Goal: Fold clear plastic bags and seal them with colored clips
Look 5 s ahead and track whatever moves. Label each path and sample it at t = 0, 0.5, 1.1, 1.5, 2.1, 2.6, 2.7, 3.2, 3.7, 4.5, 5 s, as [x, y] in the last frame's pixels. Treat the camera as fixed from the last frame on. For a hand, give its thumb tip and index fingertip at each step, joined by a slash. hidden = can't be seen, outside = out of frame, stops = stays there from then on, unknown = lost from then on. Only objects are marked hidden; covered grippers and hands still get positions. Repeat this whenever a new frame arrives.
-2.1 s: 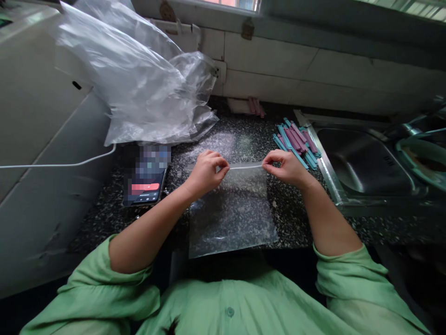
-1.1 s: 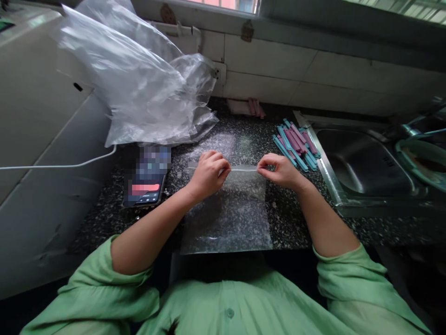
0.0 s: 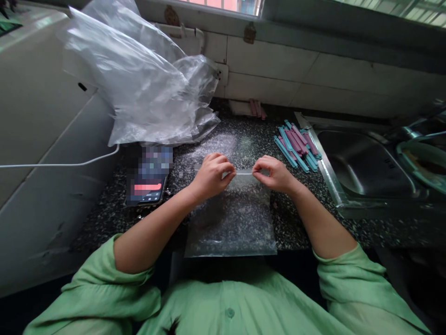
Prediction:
clear zip plastic bag: [231, 211] [236, 211] [235, 207] [236, 203] [235, 203] [235, 204] [236, 205] [237, 199] [251, 151] [240, 150] [243, 146]
left hand: [235, 172]/[232, 175] [233, 172]/[231, 176] [226, 166]/[224, 169] [225, 159]/[221, 162] [226, 161]/[224, 163] [228, 163]/[225, 165] [228, 163]/[226, 166] [231, 163]/[226, 166] [229, 162]/[221, 164] [204, 144]/[202, 138] [208, 151]/[211, 151]
right hand: [254, 172]/[254, 176] [252, 173]/[253, 175] [254, 171]/[256, 175] [256, 169]/[257, 174] [253, 172]/[254, 174] [252, 173]/[253, 176] [251, 174]/[252, 176] [258, 167]/[260, 171] [290, 140]/[290, 146] [278, 149]/[283, 144] [280, 149]/[277, 150]

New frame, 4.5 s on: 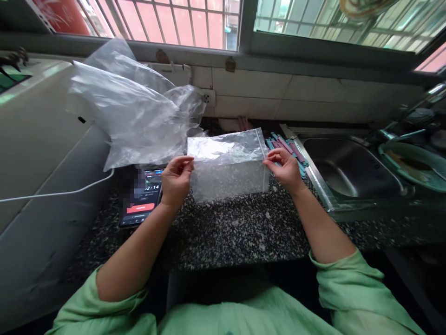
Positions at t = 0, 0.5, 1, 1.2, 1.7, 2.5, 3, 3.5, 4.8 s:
clear zip plastic bag: [228, 165] [231, 161] [243, 181] [243, 191] [227, 213] [222, 217] [227, 197] [223, 196] [221, 216]
left hand: [194, 163]/[191, 157] [198, 169]/[201, 168] [233, 213]/[233, 208] [235, 213]/[233, 198] [223, 180]/[219, 183] [220, 177]/[216, 186] [224, 184]/[220, 185] [214, 173]/[215, 174] [223, 180]/[222, 183]
right hand: [264, 161]/[267, 156] [265, 161]/[263, 162] [271, 162]/[266, 164] [267, 164]/[263, 167] [252, 176]/[249, 177] [238, 182]/[243, 184] [238, 186]/[240, 190] [235, 202]/[240, 204] [274, 157]/[278, 158]

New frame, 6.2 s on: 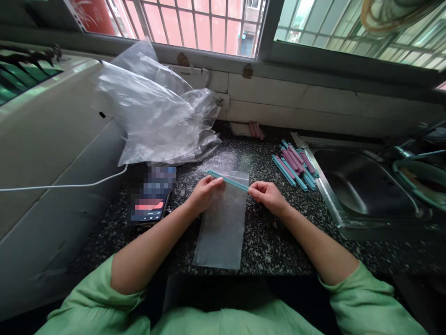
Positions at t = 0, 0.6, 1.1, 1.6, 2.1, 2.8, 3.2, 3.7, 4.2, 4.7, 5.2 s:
long teal sealing clip: [229, 181] [229, 181] [228, 176] [229, 180] [233, 179] [231, 179] [231, 182] [231, 182] [231, 181] [241, 179] [252, 178]
left hand: [225, 180]/[220, 184] [221, 175]/[216, 178] [227, 180]/[219, 182] [226, 177]/[216, 187] [225, 186]/[225, 183] [213, 174]/[216, 178] [220, 172]/[215, 184] [216, 174]/[215, 181] [217, 172]/[216, 181] [215, 171]/[214, 182] [212, 168]/[213, 180]
right hand: [247, 190]/[251, 196] [246, 193]/[246, 188] [251, 187]/[249, 185] [249, 187]/[247, 185] [249, 189]/[247, 186] [250, 189]/[247, 186] [250, 189]/[247, 187] [252, 188]/[247, 186] [251, 188]/[247, 185] [257, 182]/[254, 180] [261, 180]/[259, 177]

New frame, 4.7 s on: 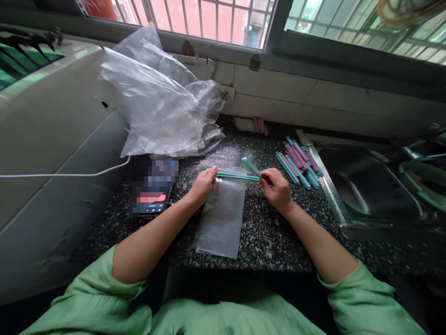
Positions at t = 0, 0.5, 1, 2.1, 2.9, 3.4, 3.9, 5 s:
long teal sealing clip: [244, 175] [255, 174] [263, 174] [263, 173] [260, 179] [272, 170] [262, 177] [257, 180]
left hand: [218, 166]/[217, 177] [215, 163]/[215, 174] [214, 160]/[214, 173] [213, 159]/[214, 169] [218, 163]/[213, 175] [230, 180]/[227, 175] [232, 179]/[228, 176] [229, 173]/[222, 176]
right hand: [260, 178]/[258, 176] [265, 176]/[263, 174] [268, 176]/[266, 173] [270, 177]/[269, 172] [258, 181]/[259, 179] [267, 170]/[269, 170] [258, 178]/[260, 177] [254, 185]/[255, 179]

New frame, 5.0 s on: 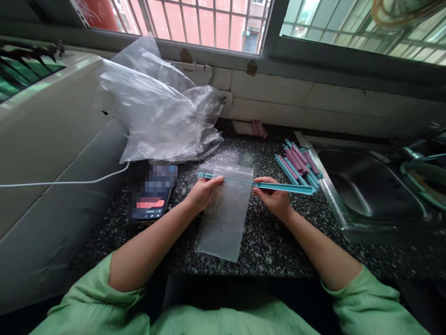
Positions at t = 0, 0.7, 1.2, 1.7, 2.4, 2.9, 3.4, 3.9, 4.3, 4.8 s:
long teal sealing clip: [255, 184] [243, 182] [234, 178] [229, 178] [228, 179] [229, 180] [231, 183] [231, 184] [239, 176] [237, 178]
left hand: [227, 178]/[221, 180] [226, 178]/[219, 183] [226, 179]/[222, 185] [228, 181]/[224, 185] [229, 181]/[226, 183] [222, 174]/[217, 185] [227, 177]/[221, 183] [228, 178]/[220, 186] [234, 187]/[229, 191] [235, 190]/[232, 188]
right hand: [252, 189]/[254, 183] [256, 186]/[254, 182] [257, 187]/[254, 181] [252, 188]/[247, 184] [251, 189]/[245, 185] [251, 188]/[252, 177] [248, 193]/[249, 193] [248, 195]/[249, 194] [255, 185]/[257, 187] [256, 188]/[258, 189]

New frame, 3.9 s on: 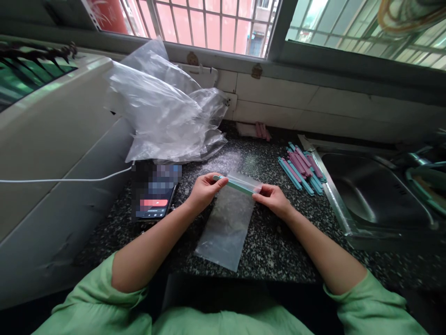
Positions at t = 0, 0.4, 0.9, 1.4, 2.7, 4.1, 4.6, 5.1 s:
clear zip plastic bag: [228, 220] [234, 208] [234, 207] [231, 209] [250, 154] [257, 126] stops
long teal sealing clip: [235, 185] [243, 177] [241, 179] [233, 178] [261, 139] [273, 129] [271, 132] [271, 132]
left hand: [232, 179]/[223, 187] [238, 189]/[232, 192] [238, 191]/[236, 189] [228, 178]/[227, 178] [234, 142]/[237, 143] [241, 129]/[231, 121] [244, 148]/[244, 142] [152, 86]/[149, 82]
right hand: [251, 196]/[252, 196] [259, 187]/[261, 189] [259, 190]/[261, 190] [244, 201]/[248, 205] [269, 152]/[271, 151] [269, 138]/[275, 138] [263, 139]/[264, 139] [209, 112]/[210, 116]

